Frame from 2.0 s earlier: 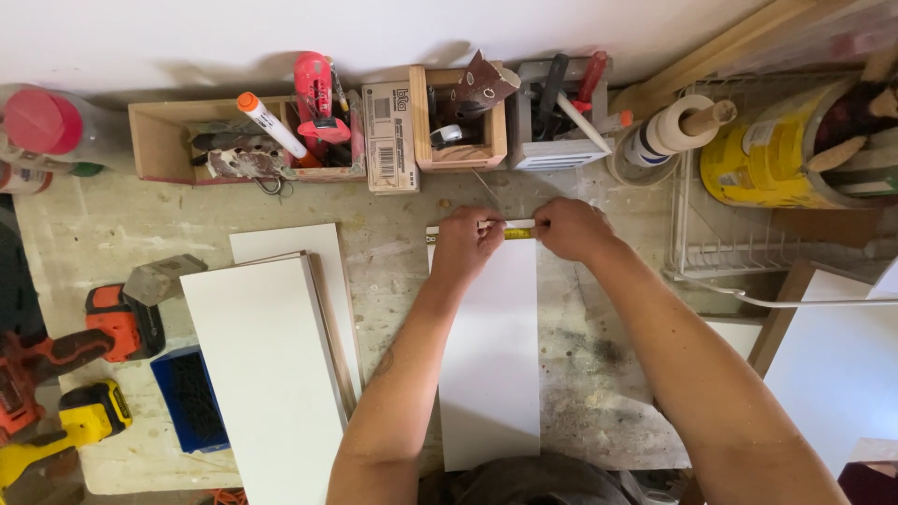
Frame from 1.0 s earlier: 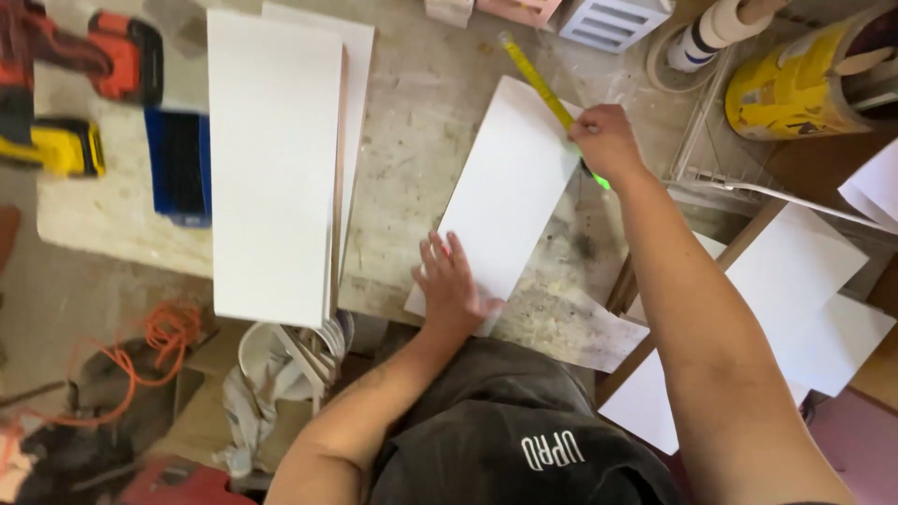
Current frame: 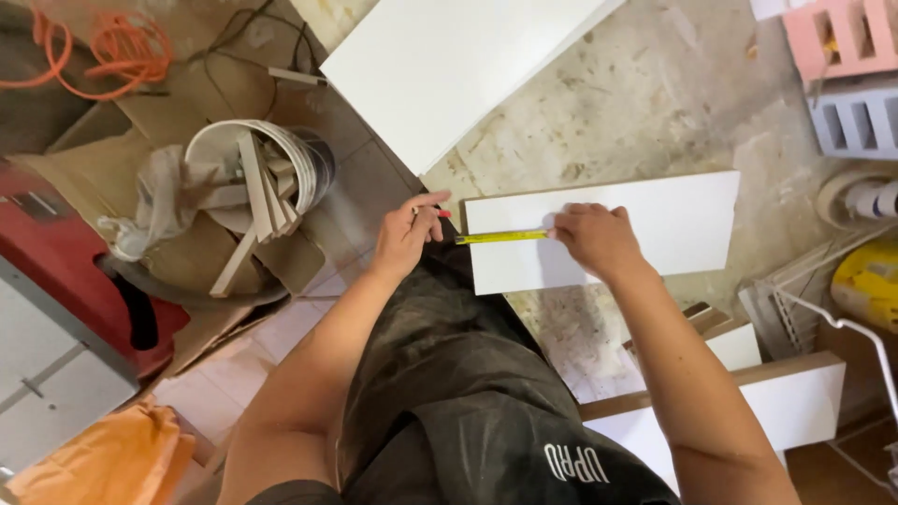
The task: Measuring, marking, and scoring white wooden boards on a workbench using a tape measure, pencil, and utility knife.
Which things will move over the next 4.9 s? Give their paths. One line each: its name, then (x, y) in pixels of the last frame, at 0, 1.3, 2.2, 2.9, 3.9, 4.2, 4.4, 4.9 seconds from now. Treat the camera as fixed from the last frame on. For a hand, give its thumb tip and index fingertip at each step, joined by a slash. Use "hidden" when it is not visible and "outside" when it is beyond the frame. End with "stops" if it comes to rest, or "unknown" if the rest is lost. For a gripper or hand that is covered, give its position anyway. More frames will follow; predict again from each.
green tape measure: (558, 233) (525, 229) (524, 227) (524, 227) (530, 274) stops
short red and white pencil: (436, 212) (439, 216) (447, 221) (448, 223) (445, 254) (454, 259) stops
left hand: (431, 209)/(446, 199) (452, 221)/(454, 214) (462, 225)/(459, 222) (464, 228)/(462, 224) (461, 259)/(457, 258) (469, 263)/(466, 264) stops
right hand: (556, 232)/(556, 232) (526, 225)/(529, 228) (528, 222)/(530, 226) (527, 223)/(528, 227) (532, 270)/(539, 279) stops

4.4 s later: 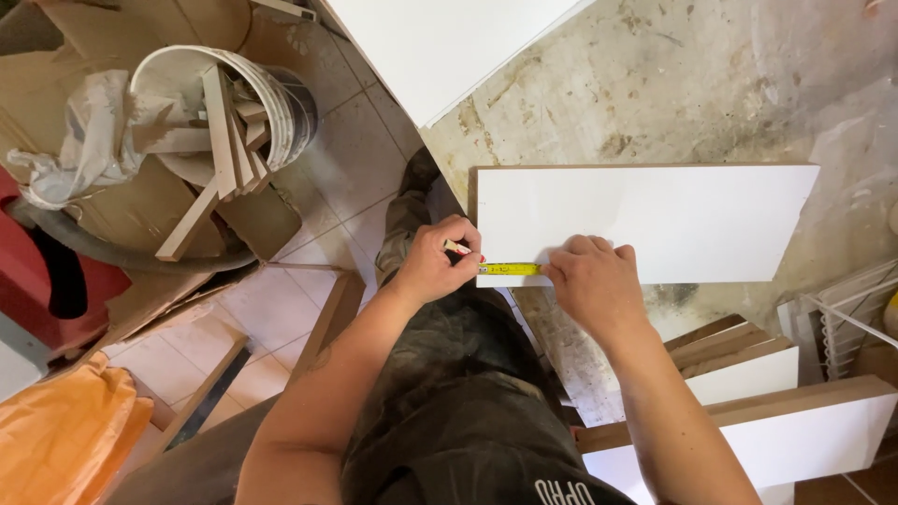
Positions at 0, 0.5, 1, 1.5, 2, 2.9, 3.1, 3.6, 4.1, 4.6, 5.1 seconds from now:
white board: (640, 224) (640, 224) (640, 224) (640, 224) (640, 224) (631, 229) (618, 220) (647, 244) (642, 232) stops
green tape measure: (544, 269) (545, 269) (544, 268) (545, 268) (545, 267) (600, 334) (614, 323) (635, 281) (644, 187) (642, 184) (667, 186)
short red and white pencil: (462, 250) (461, 252) (460, 252) (462, 252) (462, 251) (521, 203) (539, 271) (763, 64) (802, 9) (813, 25) (811, 41)
left hand: (479, 256)/(475, 256) (476, 258)/(473, 260) (477, 259)/(474, 259) (479, 257)/(476, 259) (478, 255)/(476, 256) (524, 260)/(527, 224) (528, 325)/(536, 299) (754, 93)/(776, 93) outside (787, 53)/(796, 59) (788, 66)/(790, 71)
right hand: (547, 266)/(552, 272) (547, 267)/(553, 273) (548, 265)/(551, 269) (548, 266)/(552, 271) (548, 264)/(552, 271) (643, 305)/(615, 303) (661, 294)/(635, 291) (687, 227)/(654, 234) (703, 149)/(668, 158) (701, 147)/(662, 163) (712, 155)/(688, 173)

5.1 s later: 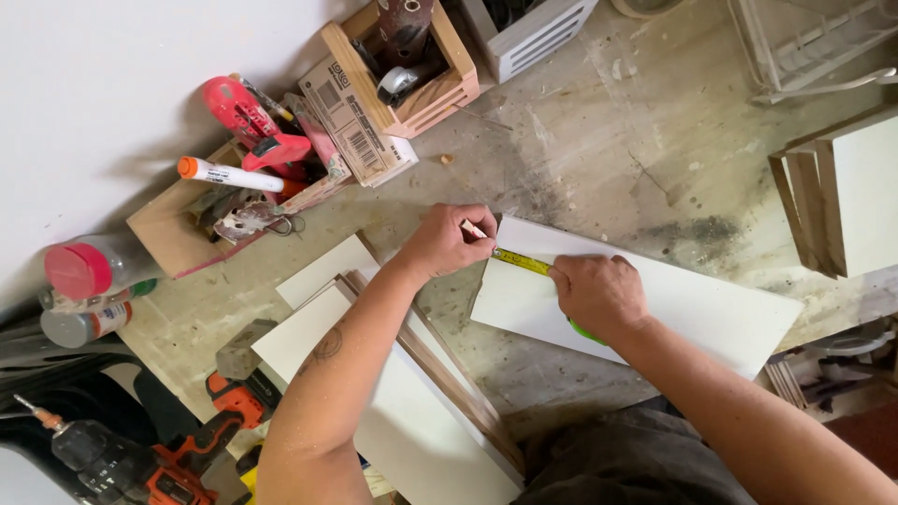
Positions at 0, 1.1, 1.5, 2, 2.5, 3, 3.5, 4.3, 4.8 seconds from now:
green tape measure: (584, 327) (587, 328) (583, 340) (567, 379) stops
short red and white pencil: (474, 230) (481, 230) (475, 235) (463, 272) (464, 276) (467, 278) stops
left hand: (492, 245)/(495, 241) (495, 242)/(497, 239) (492, 248)/(493, 243) (476, 289)/(476, 288) (473, 294)/(477, 289) (474, 296)/(479, 292) stops
right hand: (560, 268)/(575, 290) (561, 270)/(576, 292) (553, 287)/(567, 302) (534, 324)/(548, 337) stops

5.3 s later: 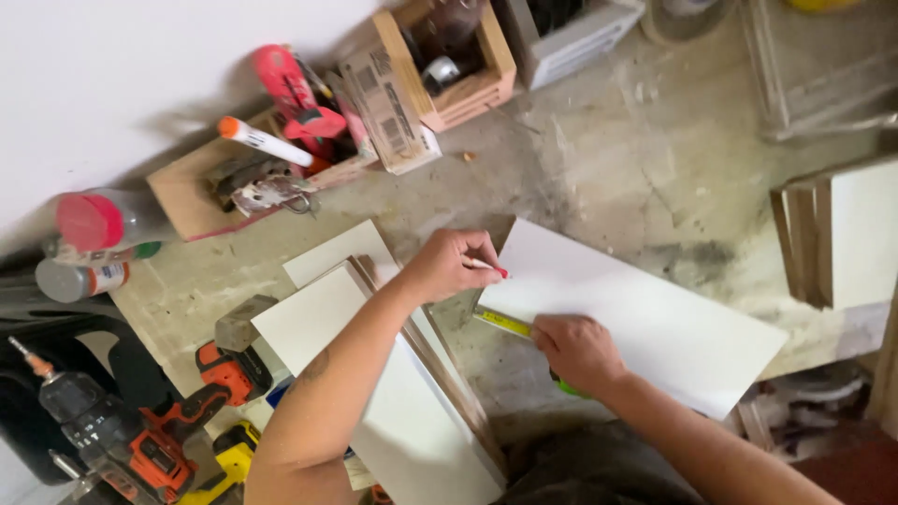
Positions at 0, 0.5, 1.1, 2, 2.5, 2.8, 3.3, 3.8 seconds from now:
green tape measure: (567, 382) (592, 365) (622, 301) (681, 231) (677, 232) (680, 230) (669, 232) (717, 292)
short red and white pencil: (487, 267) (483, 274) (410, 119) (334, 85) (387, 73) (412, 90) (436, 171) (448, 215)
silver utility knife: (439, 73) (439, 73) (439, 73) (372, 42) (411, 43) (430, 62) (419, 60) (419, 60)
left hand: (499, 278)/(501, 263) (496, 274)/(484, 288) (460, 104)/(412, 57) (380, 32)/(360, 24) (416, 49)/(414, 47) (438, 74)/(425, 64) (438, 124)/(433, 124) (453, 207)/(450, 218)
right hand: (536, 333)/(547, 342) (567, 301)/(565, 334) (613, 232)/(605, 268) (647, 178)/(641, 205) (646, 179)/(639, 207) (647, 182)/(640, 207) (643, 182)/(637, 200) (714, 240)/(698, 251)

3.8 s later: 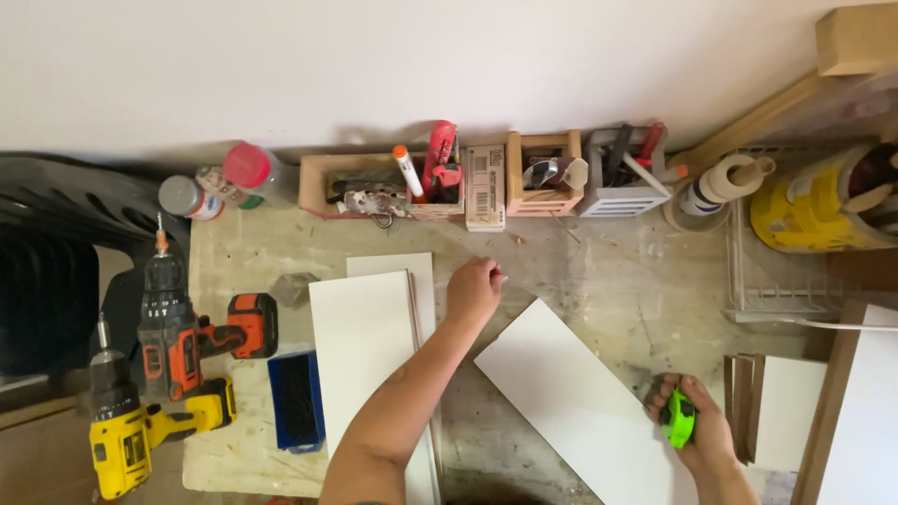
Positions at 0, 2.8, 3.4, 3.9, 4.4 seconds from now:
white board: (589, 414) hidden hidden (616, 400) (606, 398)
green tape measure: (678, 418) (263, 469) (256, 445) stops
orange and black cordless drill: (189, 341) (189, 341) (189, 341) (192, 308) outside
left hand: (501, 274)/(495, 281) (251, 487)/(255, 473) (277, 387)/(238, 374) (234, 296)/(214, 281) outside

